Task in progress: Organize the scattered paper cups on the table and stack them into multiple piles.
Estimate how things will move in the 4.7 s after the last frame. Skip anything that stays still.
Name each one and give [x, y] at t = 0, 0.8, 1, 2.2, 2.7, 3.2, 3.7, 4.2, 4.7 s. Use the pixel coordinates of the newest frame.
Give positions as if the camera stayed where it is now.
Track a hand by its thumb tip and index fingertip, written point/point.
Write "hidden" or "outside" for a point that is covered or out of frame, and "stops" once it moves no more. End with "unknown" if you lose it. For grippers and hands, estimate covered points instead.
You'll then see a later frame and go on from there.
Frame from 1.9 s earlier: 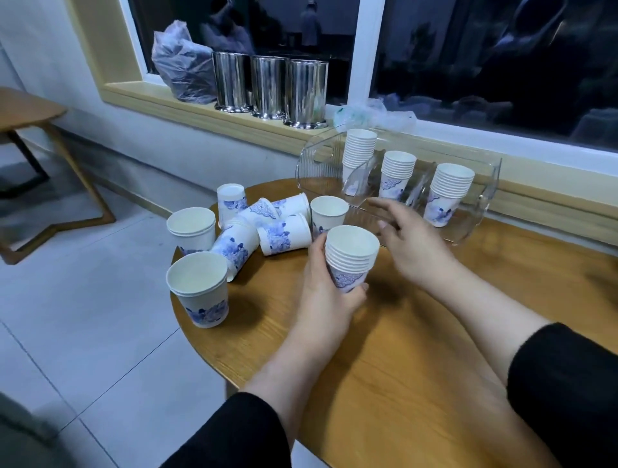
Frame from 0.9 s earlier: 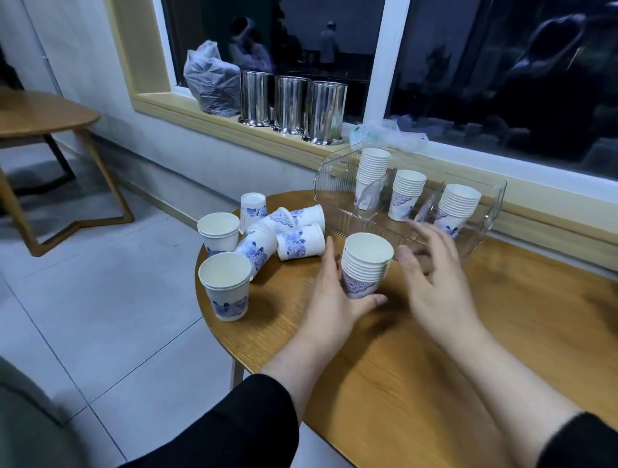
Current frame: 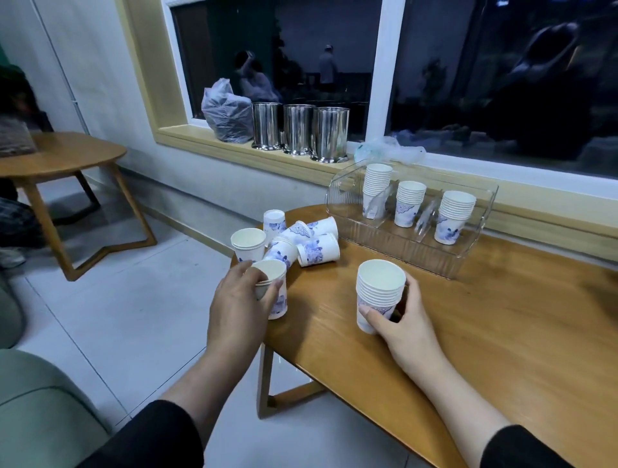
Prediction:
growing stack of blue-patterned paper cups: [379, 294] [418, 299] [412, 296] [412, 297] [416, 292] [417, 290] [422, 292] [424, 297] [419, 289]
blue-patterned paper cup: [281, 253] [281, 253] [287, 257] [393, 221] hidden hidden hidden hidden hidden
blue-patterned paper cup: [318, 250] [318, 250] [318, 250] hidden [355, 269] [360, 246] [413, 220] [428, 242] hidden
left hand: [278, 282]/[268, 283] [362, 266]/[349, 250] [296, 267]/[277, 248] [408, 247]/[385, 201] [367, 263]/[358, 244] [386, 249]/[365, 225] [451, 231]/[423, 210] [461, 254]/[430, 227] [330, 258]/[318, 245]
right hand: [362, 310]/[390, 271] [397, 321]/[427, 282] [393, 318]/[419, 281] [395, 316]/[423, 277] [397, 316]/[429, 276] [397, 314]/[430, 274] [400, 314]/[429, 274] [403, 310]/[430, 274] [396, 313]/[427, 275]

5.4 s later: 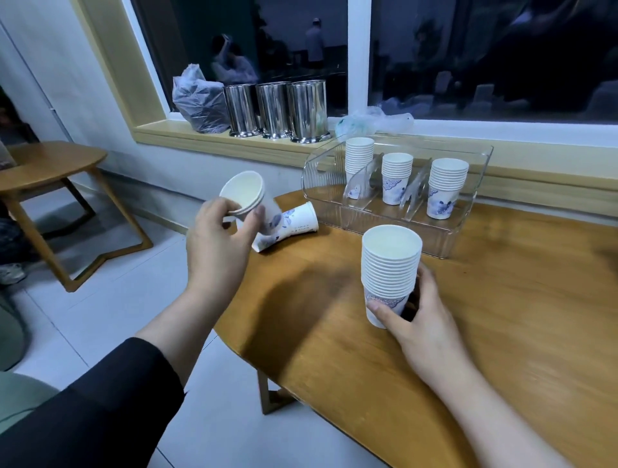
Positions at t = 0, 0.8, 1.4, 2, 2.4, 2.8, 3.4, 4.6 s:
growing stack of blue-patterned paper cups: [389, 275] [364, 258] [370, 238] stops
blue-patterned paper cup: [250, 218] [250, 218] [246, 219] [345, 152] [360, 192] hidden hidden hidden
blue-patterned paper cup: [269, 235] [269, 235] [269, 235] [269, 235] [269, 235] [263, 225] [257, 220] [260, 180]
blue-patterned paper cup: [299, 220] [299, 220] [299, 220] [299, 220] [299, 220] [299, 220] [299, 220] [281, 195]
left hand: [255, 208]/[244, 219] [266, 212]/[254, 191] [253, 220]/[244, 203] [335, 162]/[323, 146] [286, 235]/[249, 208] [272, 235]/[253, 218] [263, 230]/[248, 210] [257, 175]/[266, 180]
right hand: [370, 307]/[400, 258] [346, 294]/[374, 245] [353, 269]/[375, 228] [369, 171]/[363, 155] [369, 183]/[362, 185] [278, 206]/[277, 191] [295, 206]/[299, 202] [287, 196]/[294, 191]

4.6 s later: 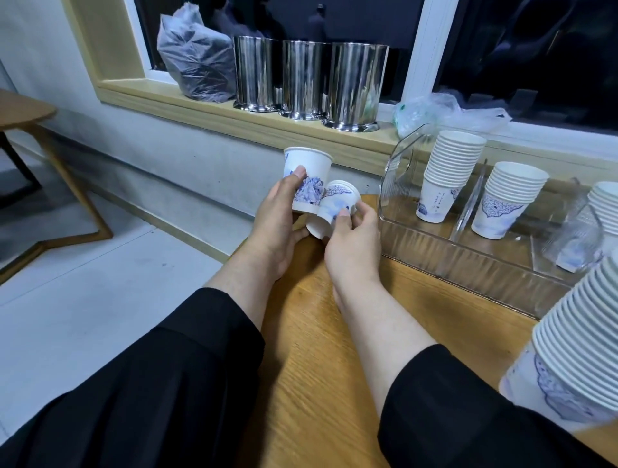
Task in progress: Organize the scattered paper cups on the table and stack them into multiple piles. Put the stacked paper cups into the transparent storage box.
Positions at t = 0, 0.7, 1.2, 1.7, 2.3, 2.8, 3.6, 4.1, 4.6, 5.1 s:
growing stack of blue-patterned paper cups: [575, 357] [575, 357] [575, 357] [575, 357] [606, 350] outside outside outside [594, 50] [454, 117]
blue-patterned paper cup: [306, 179] [330, 284] [380, 328] hidden hidden hidden hidden hidden hidden hidden
blue-patterned paper cup: [333, 207] [356, 290] [528, 206] outside outside hidden hidden hidden hidden hidden
left hand: [305, 171]/[311, 179] [324, 269]/[332, 258] [385, 333]/[342, 270] [536, 422]/[422, 274] outside/[569, 297] outside outside unknown
right hand: [344, 211]/[351, 202] [363, 274]/[379, 246] [617, 269]/[558, 249] outside outside unknown

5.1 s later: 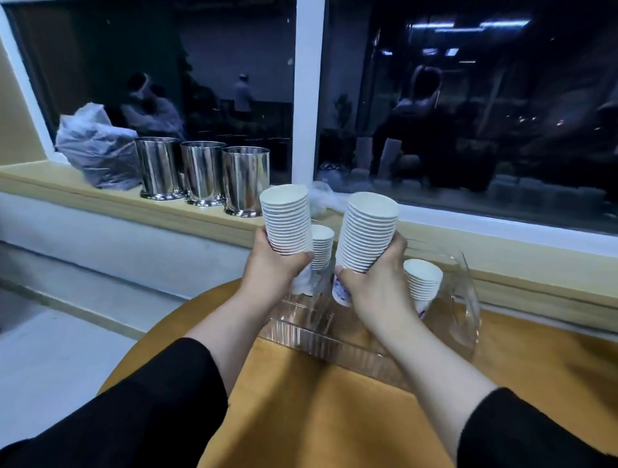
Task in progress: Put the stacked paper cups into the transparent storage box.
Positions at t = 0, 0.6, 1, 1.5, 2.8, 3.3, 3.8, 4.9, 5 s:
growing stack of blue-patterned paper cups: [290, 234] [303, 263] [306, 262] [307, 249] stops
tall stack of paper cups: [363, 246] [350, 280] [350, 276] [351, 252] stops
tall stack of paper cups: hidden hidden hidden hidden outside hidden hidden [338, 300] [339, 300]
tall stack of paper cups: outside outside outside outside outside hidden hidden [290, 283] [291, 283]
left hand: [317, 257]/[282, 232] [318, 287]/[295, 255] [315, 286]/[284, 251] [334, 263]/[339, 241] outside unknown
right hand: [340, 267]/[384, 236] [332, 295]/[369, 278] [333, 296]/[368, 279] [421, 316]/[423, 288] outside unknown

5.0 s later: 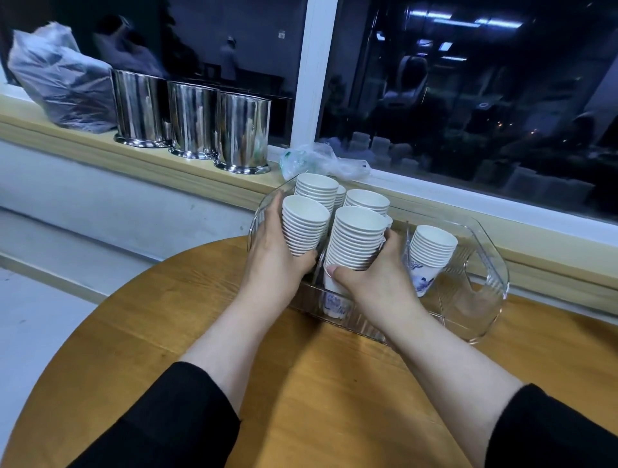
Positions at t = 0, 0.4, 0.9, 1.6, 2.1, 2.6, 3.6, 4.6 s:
tall stack of paper cups: [302, 234] [300, 235] [293, 236] hidden hidden hidden [294, 248] [294, 248]
tall stack of paper cups: outside outside outside outside outside outside [407, 305] [378, 286]
tall stack of paper cups: outside outside outside outside outside outside [508, 242] [430, 263]
left hand: [317, 249]/[277, 191] [312, 251]/[284, 190] [302, 247]/[287, 206] outside outside outside [442, 353]/[377, 285] [411, 328]/[354, 265]
right hand: [332, 264]/[376, 223] [336, 267]/[370, 226] [337, 271]/[370, 234] outside outside outside [458, 268]/[525, 230] [414, 278]/[452, 258]

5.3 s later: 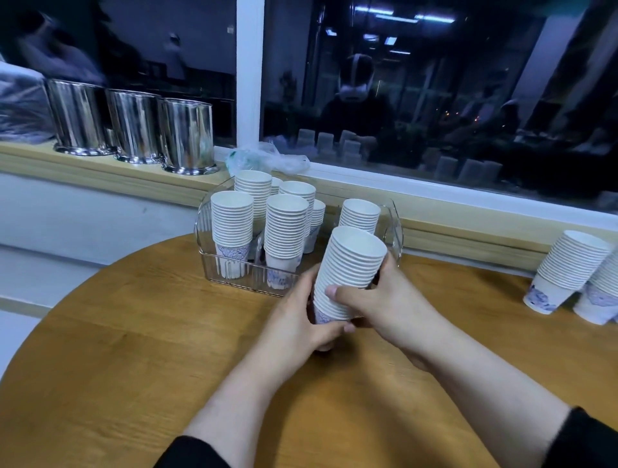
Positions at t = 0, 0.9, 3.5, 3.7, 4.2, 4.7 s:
tall stack of paper cups: [345, 282] [353, 249] [422, 212] stops
tall stack of paper cups: [565, 272] [565, 272] [399, 265] [339, 247] [303, 230] [294, 225]
tall stack of paper cups: [603, 292] [603, 292] [540, 220] [480, 143] [380, 156] [367, 178]
left hand: [352, 332]/[333, 266] [309, 291]/[312, 270] [432, 310]/[381, 257] [364, 285]/[323, 238] [324, 276]/[286, 219] [319, 266]/[276, 214]
right hand: [327, 294]/[347, 251] [336, 246]/[376, 228] [518, 241]/[541, 214] [446, 161]/[482, 136] [360, 164]/[390, 148] [386, 128]/[395, 121]

